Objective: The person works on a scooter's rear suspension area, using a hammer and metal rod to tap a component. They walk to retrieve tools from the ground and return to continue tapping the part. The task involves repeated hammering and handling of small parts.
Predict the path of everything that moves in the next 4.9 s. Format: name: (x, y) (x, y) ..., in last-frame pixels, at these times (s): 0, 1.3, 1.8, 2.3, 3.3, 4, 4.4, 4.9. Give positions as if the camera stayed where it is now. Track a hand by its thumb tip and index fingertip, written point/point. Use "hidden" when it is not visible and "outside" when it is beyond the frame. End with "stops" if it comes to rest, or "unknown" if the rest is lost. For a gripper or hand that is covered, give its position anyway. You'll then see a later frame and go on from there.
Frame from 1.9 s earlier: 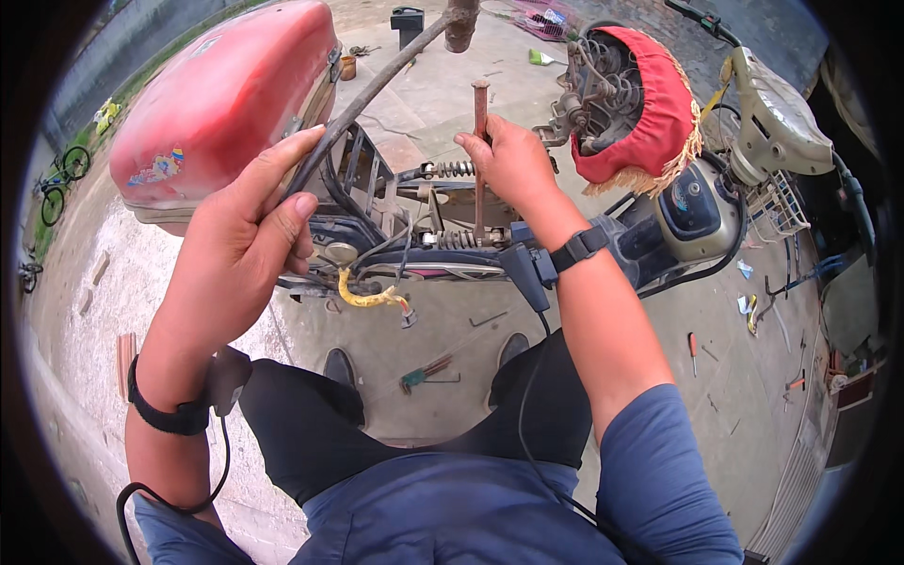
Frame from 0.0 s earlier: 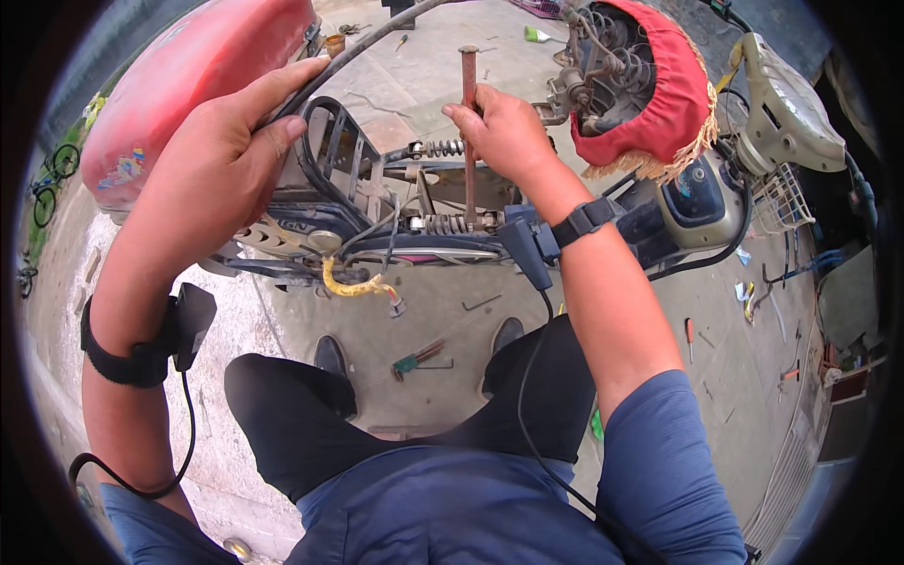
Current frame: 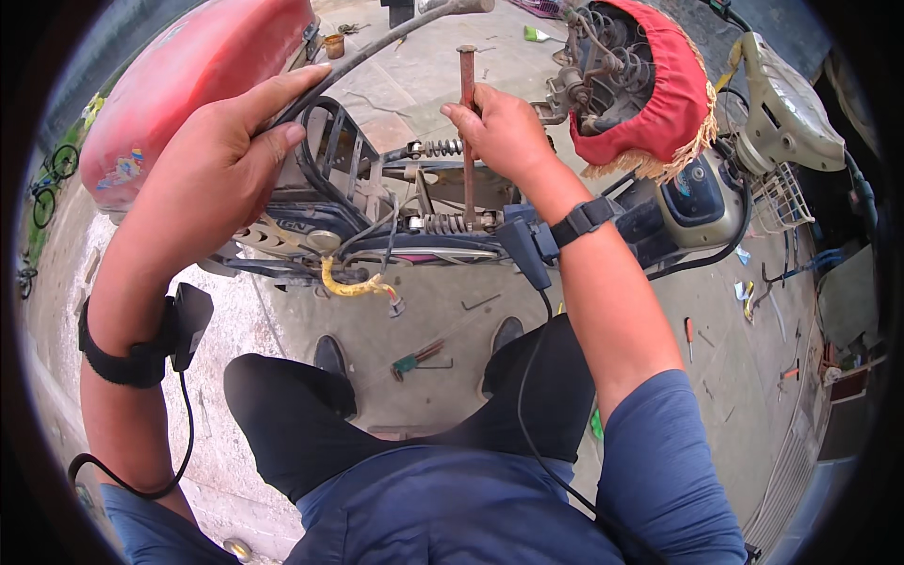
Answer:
metal-handled hammer: (346, 64) (332, 53) (294, 32) (315, 45) (300, 42) (353, 80) (292, 46) (354, 87)
left hand: (294, 128)/(322, 80) (275, 107)/(309, 55) (275, 106)/(308, 48) (274, 110)/(304, 51) (274, 106)/(305, 47) (283, 125)/(315, 64) (265, 104)/(299, 36) (279, 127)/(318, 67)

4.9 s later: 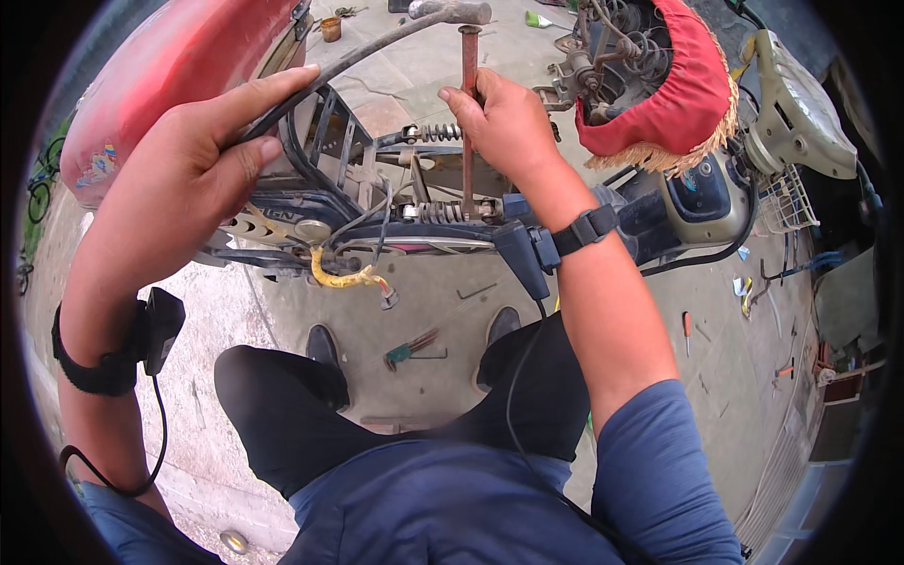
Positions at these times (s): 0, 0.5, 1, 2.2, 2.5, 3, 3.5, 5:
metal-handled hammer: (339, 66) (218, 24) (321, 54) (347, 81) (339, 90) (208, 51) (208, 50) (374, 64)
rusty metal chisel rod: (469, 120) (468, 122) (474, 121) (464, 125) (471, 125) (473, 128) (503, 119) (468, 121)
left hand: (255, 114)/(298, 46) (249, 74)/outside (267, 125)/(296, 46) (274, 139)/(315, 67) (272, 156)/(300, 76) (236, 122)/(252, 29) (192, 136)/(190, 52) (289, 126)/(339, 64)
right hand: (443, 96)/(463, 102) (444, 95)/(464, 100) (450, 94)/(472, 103) (440, 101)/(463, 109) (447, 102)/(469, 110) (447, 107)/(471, 115) (479, 99)/(500, 109) (445, 96)/(468, 102)

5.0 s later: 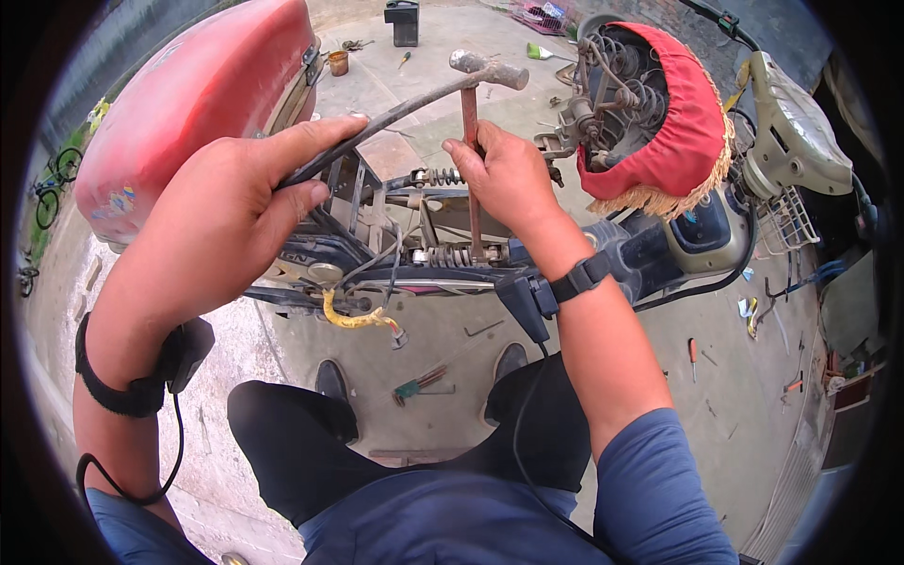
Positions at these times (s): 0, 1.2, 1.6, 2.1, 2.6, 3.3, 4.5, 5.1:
metal-handled hammer: (381, 123) (357, 114) (280, 77) (362, 135) (259, 82) (319, 105) (273, 111) (287, 136)
rusty metal chisel rod: (472, 169) (474, 167) (474, 168) (469, 168) (473, 168) (471, 168) (509, 175) (489, 196)
left hand: (302, 184)/(347, 122) (288, 169)/(321, 95) (271, 149)/(301, 71) (291, 191)/(318, 114) (275, 165)/(290, 85) (292, 202)/(317, 127) (256, 201)/(248, 121) (264, 232)/(259, 150)
right hand: (449, 145)/(471, 150) (450, 139)/(469, 145) (449, 140)/(468, 144) (448, 143)/(466, 148) (449, 141)/(468, 147) (447, 143)/(467, 150) (488, 153)/(505, 162) (461, 192)/(487, 193)

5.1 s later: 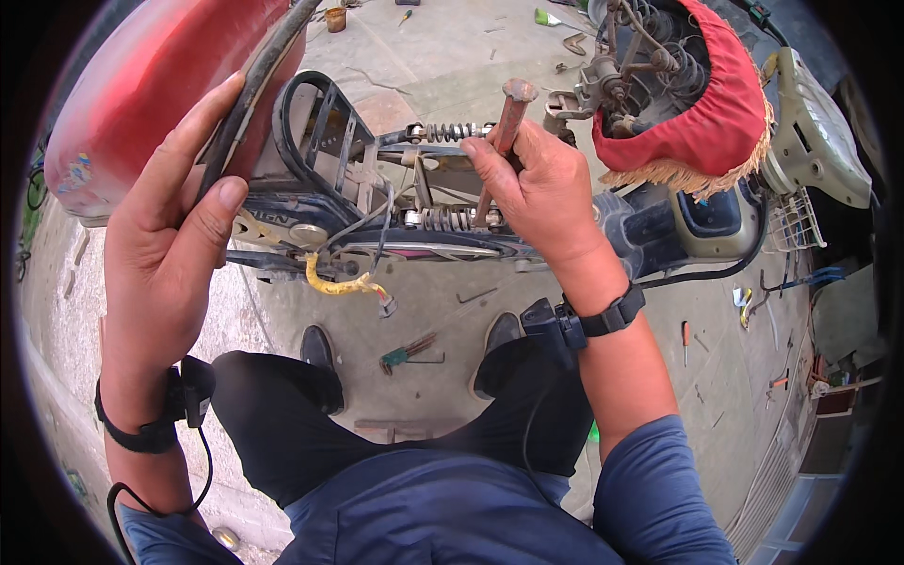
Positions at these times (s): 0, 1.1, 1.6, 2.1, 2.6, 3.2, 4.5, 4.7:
metal-handled hammer: (260, 73) (182, 73) (337, 127) (157, 82) (198, 98) (376, 150) (356, 179) (255, 110)
rusty metal chisel rod: (499, 153) (486, 151) (488, 148) (491, 155) (498, 159) (486, 168) stops
left hand: (228, 189)/(227, 92) (197, 249)/(187, 136) (236, 268)/(254, 176) (169, 241)/(136, 128) (192, 250)/(167, 150) (246, 294)/(278, 206) (248, 311)/(269, 240) (202, 278)/(183, 186)
right hand: (467, 147)/(497, 150) (451, 141)/(481, 148) (457, 137)/(487, 143) (458, 145)/(488, 151) (463, 150)/(499, 159) (447, 147)/(459, 180) stops

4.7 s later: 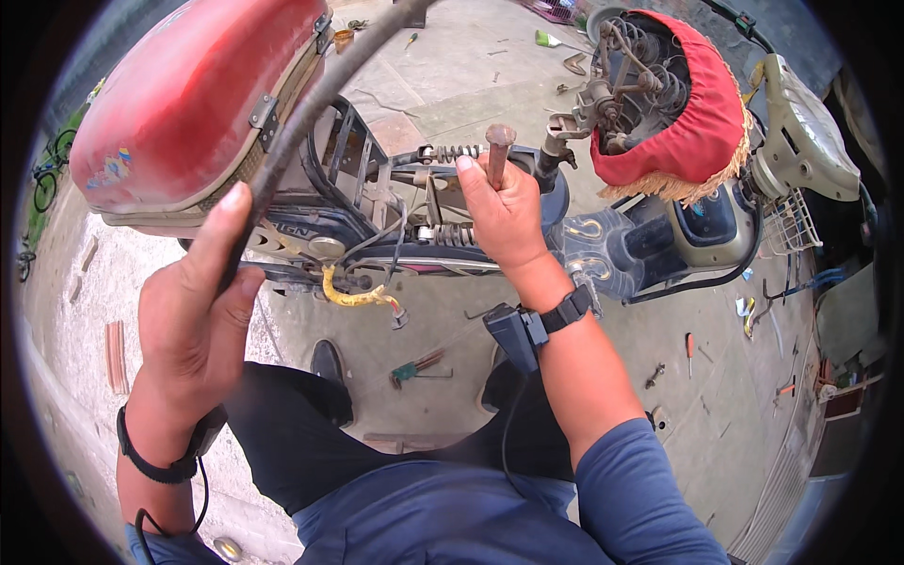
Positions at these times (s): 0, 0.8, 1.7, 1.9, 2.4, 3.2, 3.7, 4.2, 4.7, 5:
metal-handled hammer: (299, 124) (347, 153) (282, 142) (355, 204) (221, 158) (283, 172) (358, 292) (367, 336) (372, 338) (379, 345)
rusty metal chisel rod: (493, 184) (498, 181) (497, 186) (498, 188) (494, 186) (550, 171) (562, 262) (432, 357) (441, 353) (440, 351)
left hand: (239, 272)/(235, 184) (272, 297)/(280, 211) (265, 295)/(264, 212) (265, 318)/(297, 246) (227, 285)/(183, 191) (256, 311)/(242, 241) (340, 381)/(332, 340) (355, 396)/(349, 370) (355, 398)/(352, 377) (362, 403)/(355, 389)
right hand: (458, 163)/(471, 192) (463, 160)/(476, 194) (466, 159)/(476, 191) (462, 161)/(473, 190) (461, 157)/(475, 192) (526, 133)/(533, 176) (541, 232)/(549, 266) (417, 362)/(434, 364) (427, 359)/(444, 359) (425, 357)/(438, 361)

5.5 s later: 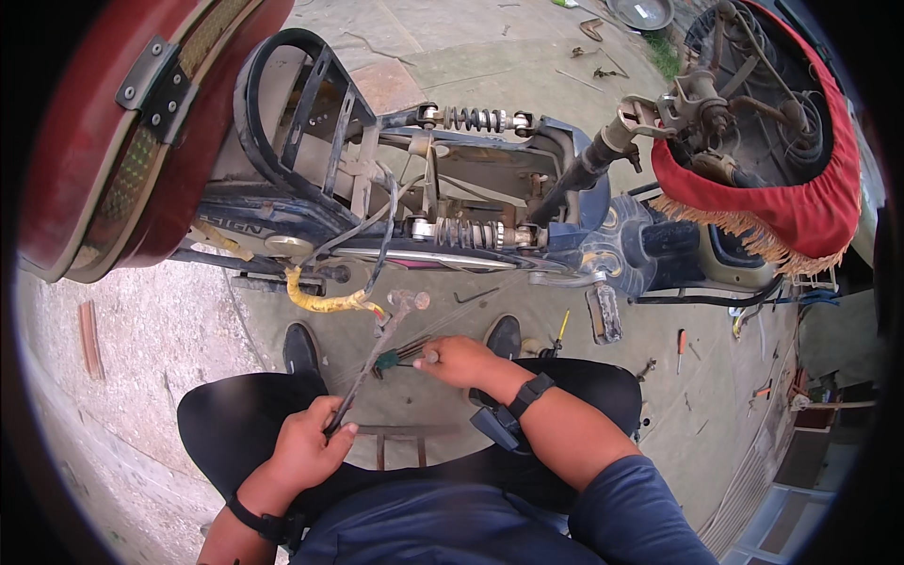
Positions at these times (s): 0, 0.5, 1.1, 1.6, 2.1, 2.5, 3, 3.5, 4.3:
metal-handled hammer: (369, 362) (365, 361) (363, 355) (365, 354) (367, 354) (366, 354) (368, 355) (332, 297) (281, 111)
rusty metal chisel rod: (434, 359) (433, 358) (448, 329) (605, 266) (647, 240) (637, 246) (624, 229) (581, 157) (557, 146)
left hand: (353, 430)/(343, 411) (349, 425)/(343, 409) (350, 422)/(344, 406) (355, 422)/(345, 407) (355, 423)/(345, 407) (354, 423)/(345, 407) (354, 424)/(345, 406) (298, 428)/(294, 404) (177, 294)/(209, 146)
right hand: (416, 366)/(427, 360) (414, 364)/(422, 361) (420, 323)/(439, 339) (750, 255)/(644, 244) (830, 276)/(695, 230) (824, 285)/(671, 245) (793, 214)/(606, 217) (578, 46)/(585, 109) (528, 9)/(527, 50)

